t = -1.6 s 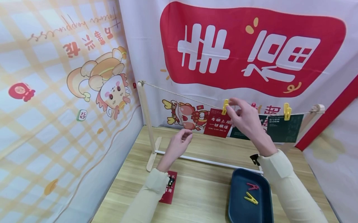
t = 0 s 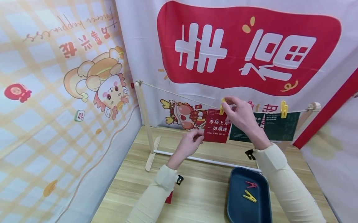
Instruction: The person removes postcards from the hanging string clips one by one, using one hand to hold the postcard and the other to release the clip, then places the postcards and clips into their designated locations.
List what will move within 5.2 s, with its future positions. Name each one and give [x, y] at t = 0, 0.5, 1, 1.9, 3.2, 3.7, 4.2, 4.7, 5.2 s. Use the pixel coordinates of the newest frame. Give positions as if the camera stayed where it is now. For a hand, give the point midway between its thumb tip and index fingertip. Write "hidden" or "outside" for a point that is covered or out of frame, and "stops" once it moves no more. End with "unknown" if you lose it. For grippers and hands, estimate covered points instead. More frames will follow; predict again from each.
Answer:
red postcard: [217, 126] [215, 127] [215, 126] [213, 127] [205, 135] [201, 141] [194, 146] [191, 148] [186, 150]
yellow clip: [222, 107] [221, 107] [220, 107] [221, 103] [229, 116] [230, 130] [230, 146] [232, 160] [235, 174]
left hand: [201, 136] [199, 137] [199, 136] [197, 137] [188, 146] [184, 151] [179, 156] [176, 158] [171, 159]
right hand: [219, 101] [218, 102] [218, 103] [220, 102] [227, 117] [227, 130] [227, 147] [227, 160] [229, 174]

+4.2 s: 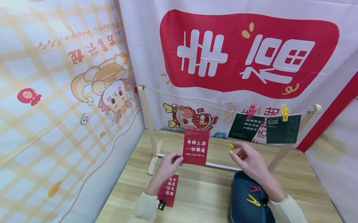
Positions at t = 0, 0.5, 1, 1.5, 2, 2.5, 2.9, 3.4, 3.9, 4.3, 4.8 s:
red postcard: [196, 147] [192, 150] [188, 152] [183, 158] [174, 170] [168, 181] [167, 184] [166, 187] stops
yellow clip: [232, 148] [234, 162] [237, 177] [240, 191] [242, 203] [242, 208] [243, 210] [244, 209] [242, 208] stops
left hand: [181, 158] [178, 160] [173, 161] [167, 168] [159, 179] [154, 188] [153, 192] [152, 195] stops
right hand: [228, 149] [229, 162] [231, 176] [234, 190] [235, 204] [235, 209] [236, 211] [237, 211] stops

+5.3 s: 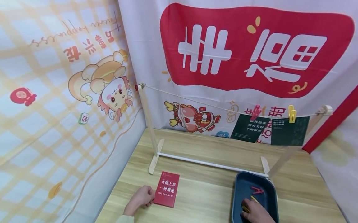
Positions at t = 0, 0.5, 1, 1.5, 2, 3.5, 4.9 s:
left hand: [151, 196] [152, 191] [162, 175] [175, 159] [184, 150] [217, 137] [231, 142]
right hand: [238, 210] [240, 206] [252, 183] [263, 157] [268, 131] [254, 106] [252, 106]

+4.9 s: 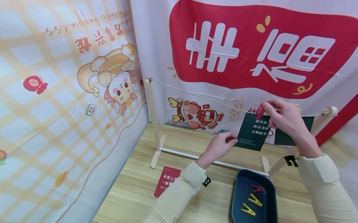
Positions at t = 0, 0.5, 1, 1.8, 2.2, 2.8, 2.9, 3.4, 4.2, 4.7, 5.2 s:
green postcard with three large text lines: [253, 131] [253, 131] [253, 132] [248, 135] [241, 135] [229, 141] [227, 142] [215, 145] [197, 158] [184, 165] [175, 169]
red clip: [260, 111] [260, 112] [262, 110] [265, 114] [267, 118] [260, 140] [260, 143] [256, 162] [247, 182] [242, 192] [242, 204]
left hand: [235, 140] [234, 140] [234, 139] [229, 141] [223, 143] [211, 149] [209, 150] [199, 153] [183, 166] [172, 173] [163, 177]
right hand: [258, 105] [258, 106] [260, 104] [263, 110] [263, 119] [255, 140] [254, 143] [249, 157] [240, 180] [233, 190] [234, 205]

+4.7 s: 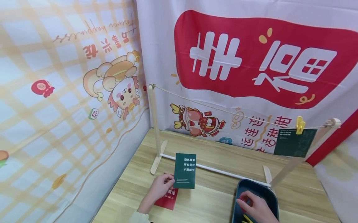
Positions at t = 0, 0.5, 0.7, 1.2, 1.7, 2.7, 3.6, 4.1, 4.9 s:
green postcard with three large text lines: [185, 171] [176, 174] [174, 176] [170, 186] [170, 188] [167, 190] stops
red clip: [243, 201] [243, 213] hidden hidden hidden [249, 222] stops
left hand: [172, 179] [163, 183] [161, 185] [156, 194] [155, 195] [153, 193] [174, 169] [187, 163] [212, 153]
right hand: [234, 198] [234, 214] [235, 220] [237, 222] unknown

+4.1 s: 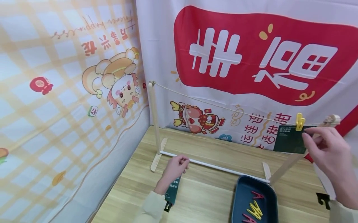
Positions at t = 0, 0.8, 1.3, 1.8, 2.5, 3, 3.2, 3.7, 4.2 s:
yellow clip: [300, 122] [300, 122] [300, 121] [300, 120] [301, 120] [303, 121] [302, 120] [303, 119] [308, 114]
left hand: [187, 160] [211, 150] [226, 151] [248, 151] [262, 152] [266, 154] [265, 154] [263, 152] [259, 151]
right hand: [301, 134] [296, 116] [296, 114] [299, 113] [301, 112] [301, 112] [300, 112] [299, 111] [307, 104]

